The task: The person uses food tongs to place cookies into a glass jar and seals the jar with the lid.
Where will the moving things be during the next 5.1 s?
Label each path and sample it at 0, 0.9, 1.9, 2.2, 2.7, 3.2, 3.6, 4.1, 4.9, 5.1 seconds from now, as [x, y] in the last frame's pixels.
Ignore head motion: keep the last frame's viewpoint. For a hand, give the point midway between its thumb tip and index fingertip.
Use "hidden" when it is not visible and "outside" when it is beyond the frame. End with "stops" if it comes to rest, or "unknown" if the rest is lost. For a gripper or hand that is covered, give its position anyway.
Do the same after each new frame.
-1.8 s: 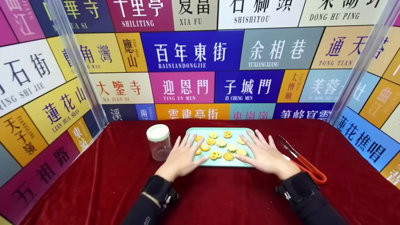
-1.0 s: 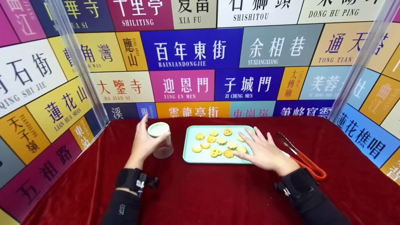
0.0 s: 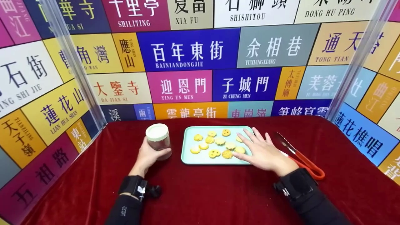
clear glass jar: [160, 146] [214, 161] [221, 175] stops
pale green jar lid: [157, 131] [214, 142] [221, 158] stops
left hand: [166, 138] [223, 151] [231, 168] [231, 169] [229, 164] [231, 165] stops

